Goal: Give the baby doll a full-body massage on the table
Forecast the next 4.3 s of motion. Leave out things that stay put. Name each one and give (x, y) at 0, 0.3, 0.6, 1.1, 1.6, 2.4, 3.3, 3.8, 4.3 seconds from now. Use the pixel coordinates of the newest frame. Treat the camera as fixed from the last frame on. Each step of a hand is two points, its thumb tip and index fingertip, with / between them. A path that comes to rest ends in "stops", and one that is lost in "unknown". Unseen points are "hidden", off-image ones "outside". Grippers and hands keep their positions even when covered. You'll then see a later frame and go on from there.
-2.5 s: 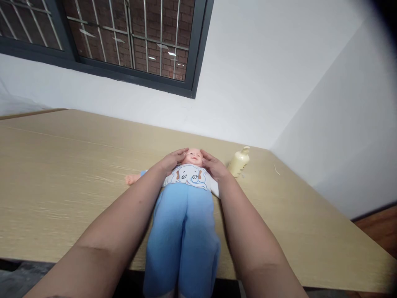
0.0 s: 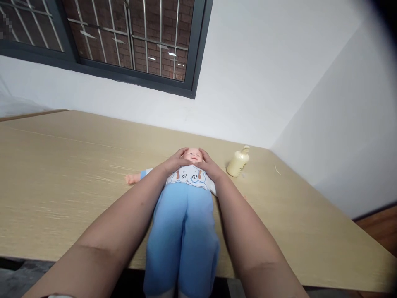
left hand: (193, 163)/(191, 150) (193, 164)/(189, 149) (192, 165)/(189, 149) (190, 163)/(191, 150) (188, 156)/(186, 142) (236, 138)/(240, 144) unknown
right hand: (196, 165)/(200, 149) (193, 165)/(200, 149) (195, 166)/(200, 149) (200, 165)/(200, 150) (227, 151)/(223, 146) (245, 153)/(244, 145) (166, 159)/(177, 135) (176, 158)/(178, 139) (173, 163)/(175, 132)

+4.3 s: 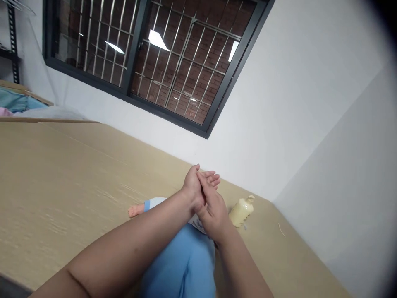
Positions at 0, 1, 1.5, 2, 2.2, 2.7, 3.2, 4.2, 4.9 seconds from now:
left hand: (199, 164)/(214, 170) (200, 164)/(214, 170) (192, 157)/(203, 161) (201, 165)/(209, 171) (194, 159)/(204, 163) (201, 163)/(212, 166) (196, 163)/(203, 167) (205, 177)/(207, 176) (189, 202)/(189, 207)
right hand: (193, 201)/(198, 173) (194, 196)/(199, 175) (187, 203)/(194, 178) (194, 197)/(199, 174) (189, 204)/(196, 176) (191, 202)/(200, 173) (190, 204)/(195, 183) (215, 196)/(209, 194) (186, 239)/(181, 223)

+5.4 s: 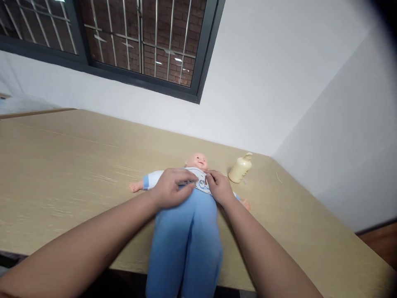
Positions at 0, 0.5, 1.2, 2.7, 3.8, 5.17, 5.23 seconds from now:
left hand: (194, 186)/(200, 181) (201, 192)/(204, 176) (186, 171)/(189, 171) (199, 183)/(205, 175) (190, 177)/(195, 169) (184, 170)/(180, 180) (184, 170)/(181, 181)
right hand: (208, 175)/(203, 176) (207, 175)/(202, 177) (183, 213)/(175, 193) (206, 174)/(203, 179) (193, 191)/(197, 172) (207, 176)/(204, 175) (203, 180)/(199, 177)

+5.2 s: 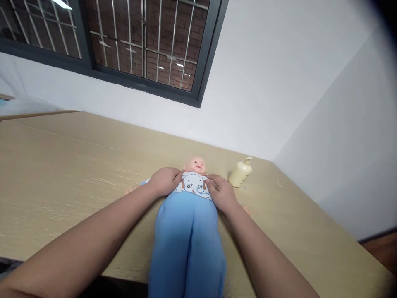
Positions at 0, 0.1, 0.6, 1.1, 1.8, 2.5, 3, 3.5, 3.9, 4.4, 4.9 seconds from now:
baby doll in white top and blue pants: (192, 208) (191, 207) (192, 207) (190, 205) (193, 192) (190, 191) (193, 192) stops
left hand: (184, 174)/(179, 184) (184, 174)/(180, 184) (178, 184)/(190, 176) (167, 188)/(170, 181) (162, 173)/(153, 175) (156, 167)/(154, 169) (157, 166)/(152, 172) unknown
right hand: (207, 180)/(204, 179) (203, 184)/(199, 181) (202, 184)/(199, 177) (220, 205)/(211, 191) (221, 191)/(231, 191) (235, 193)/(230, 186) (236, 186)/(240, 189) (239, 188)/(237, 186) (236, 188)/(238, 189) (241, 190)/(237, 184) (236, 185)/(238, 188)

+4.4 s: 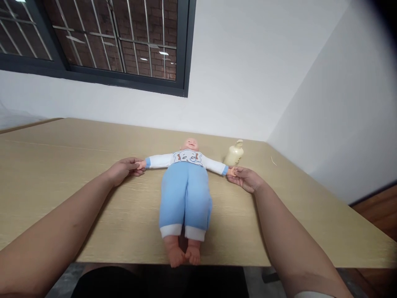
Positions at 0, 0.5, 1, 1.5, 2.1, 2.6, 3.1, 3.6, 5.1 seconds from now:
right hand: (234, 173)/(230, 168) (229, 168)/(231, 172) (231, 173)/(228, 169) (225, 173)/(229, 173) (228, 169)/(227, 170) (231, 173)/(229, 168) (225, 173)/(229, 173) (228, 170)/(229, 172) (229, 168)/(230, 172)

